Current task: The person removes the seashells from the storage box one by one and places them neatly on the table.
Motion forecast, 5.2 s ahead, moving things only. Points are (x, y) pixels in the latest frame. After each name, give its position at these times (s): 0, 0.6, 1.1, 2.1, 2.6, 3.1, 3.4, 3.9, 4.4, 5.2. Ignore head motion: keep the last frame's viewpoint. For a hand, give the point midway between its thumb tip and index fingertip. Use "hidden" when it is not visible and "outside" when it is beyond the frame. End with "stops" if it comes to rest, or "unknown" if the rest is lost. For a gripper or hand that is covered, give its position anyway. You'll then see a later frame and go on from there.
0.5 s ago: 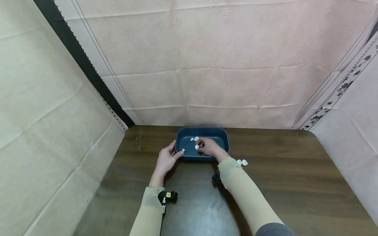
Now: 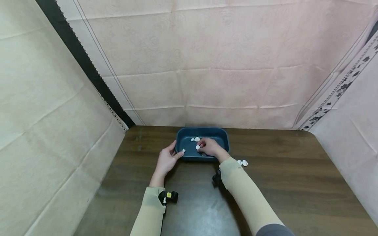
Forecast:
white seashell: (198, 147) (198, 143) (214, 136) (254, 158) (251, 163) stops
right hand: (196, 148) (197, 143) (212, 136) (252, 159) (249, 164) (249, 164) (249, 164) (249, 163) (249, 163) (250, 158)

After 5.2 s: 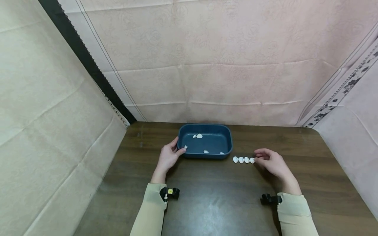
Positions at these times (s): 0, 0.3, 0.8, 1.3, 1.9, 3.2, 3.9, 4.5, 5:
right hand: (253, 156) (253, 152) (246, 147) (210, 141) (197, 142) (200, 144) (200, 148) (205, 146) (206, 146)

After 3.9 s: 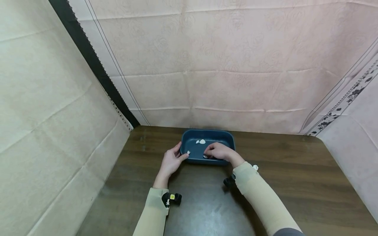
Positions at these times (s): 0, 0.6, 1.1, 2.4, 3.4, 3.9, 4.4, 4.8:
white seashell: hidden hidden hidden (214, 150) (215, 150) (212, 151) (212, 146) (238, 147)
right hand: (204, 153) (208, 151) (209, 151) (208, 144) (212, 148) (210, 151) (210, 147) (236, 149)

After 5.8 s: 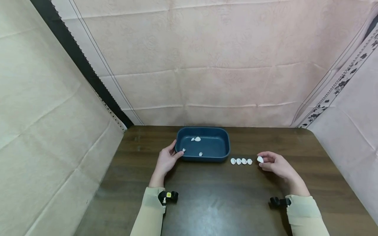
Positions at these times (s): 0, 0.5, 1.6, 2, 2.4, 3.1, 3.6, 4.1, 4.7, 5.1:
right hand: (257, 160) (259, 159) (258, 162) (257, 160) (254, 160) (254, 164) (252, 163) (252, 163) (246, 147) (210, 139)

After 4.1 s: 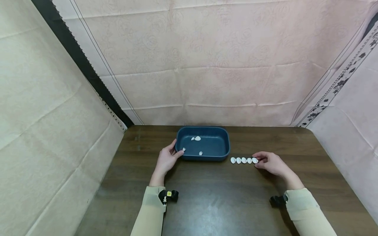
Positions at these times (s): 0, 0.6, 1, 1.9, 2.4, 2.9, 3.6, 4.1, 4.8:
white seashell: (198, 138) (198, 138) (198, 138) (199, 141) (200, 141) (200, 141) (199, 140) (203, 138) (226, 137)
right hand: (252, 162) (246, 146) (210, 138) (196, 141) (195, 143) (197, 144) (196, 140) (200, 138) (223, 137)

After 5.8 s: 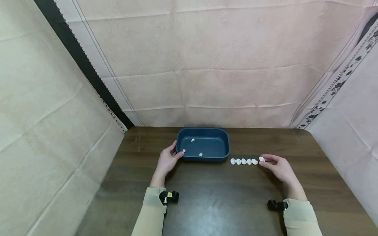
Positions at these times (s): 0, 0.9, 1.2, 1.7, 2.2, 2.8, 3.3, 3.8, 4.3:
right hand: (259, 159) (258, 162) (258, 162) (258, 162) (258, 162) (261, 162) (244, 147) (202, 147) (198, 151)

